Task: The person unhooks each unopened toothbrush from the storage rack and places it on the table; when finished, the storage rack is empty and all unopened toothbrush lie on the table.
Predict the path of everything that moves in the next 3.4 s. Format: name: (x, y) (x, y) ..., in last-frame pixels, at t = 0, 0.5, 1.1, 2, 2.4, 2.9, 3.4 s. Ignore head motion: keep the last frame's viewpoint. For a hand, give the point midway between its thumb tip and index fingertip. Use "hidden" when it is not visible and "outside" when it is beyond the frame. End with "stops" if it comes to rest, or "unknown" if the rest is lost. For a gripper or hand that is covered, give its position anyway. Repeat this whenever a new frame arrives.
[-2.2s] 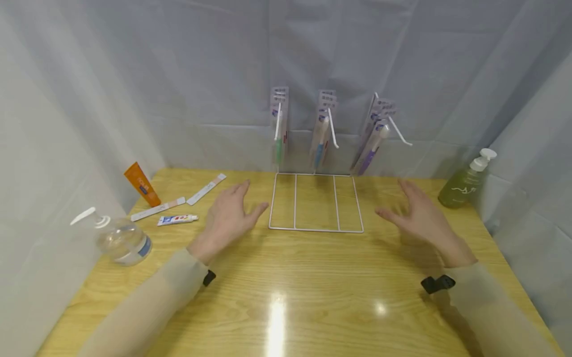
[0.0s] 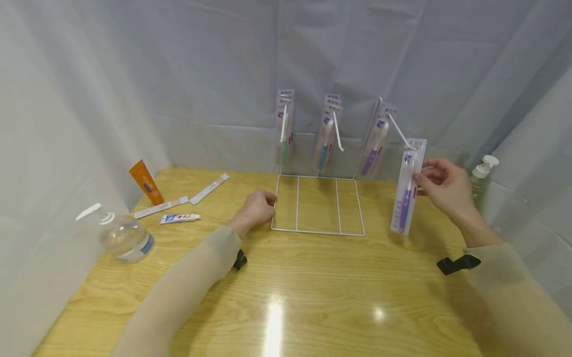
packaged purple toothbrush: (408, 187) (423, 268) (426, 294) stops
right hand: (404, 174) (409, 238) (404, 261) (411, 262) (404, 220) (383, 149) (376, 140)

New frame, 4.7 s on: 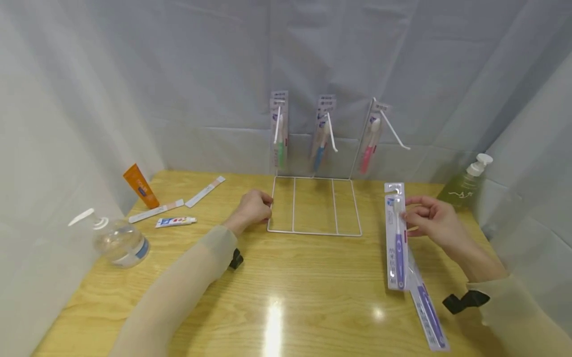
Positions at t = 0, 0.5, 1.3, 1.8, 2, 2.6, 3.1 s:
packaged purple toothbrush: (397, 236) (389, 283) (391, 292) stops
right hand: (391, 209) (376, 248) (378, 257) (385, 216) (388, 192) (371, 146) (365, 142)

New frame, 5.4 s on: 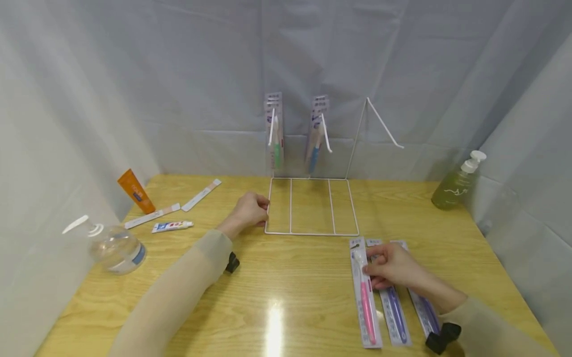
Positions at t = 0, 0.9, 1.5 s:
right hand: (355, 259) (347, 207) (317, 138)

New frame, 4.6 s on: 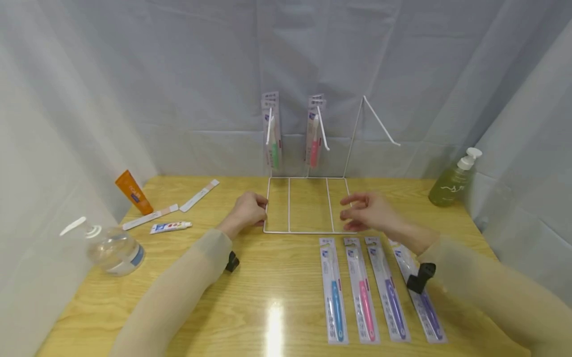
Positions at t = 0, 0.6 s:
right hand: (332, 209) (314, 134)

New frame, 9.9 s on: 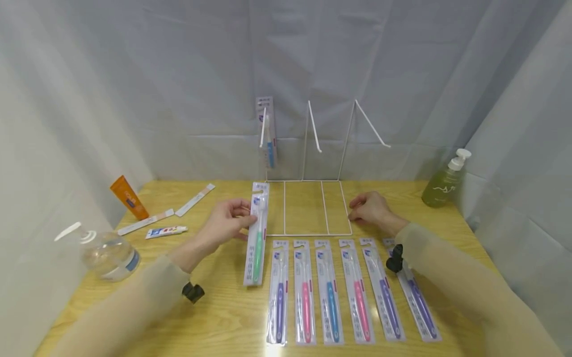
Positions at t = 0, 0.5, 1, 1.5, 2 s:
packaged green toothbrush: (256, 234) (253, 286) (254, 291) stops
left hand: (252, 215) (252, 261) (247, 263) (241, 172) (255, 133)

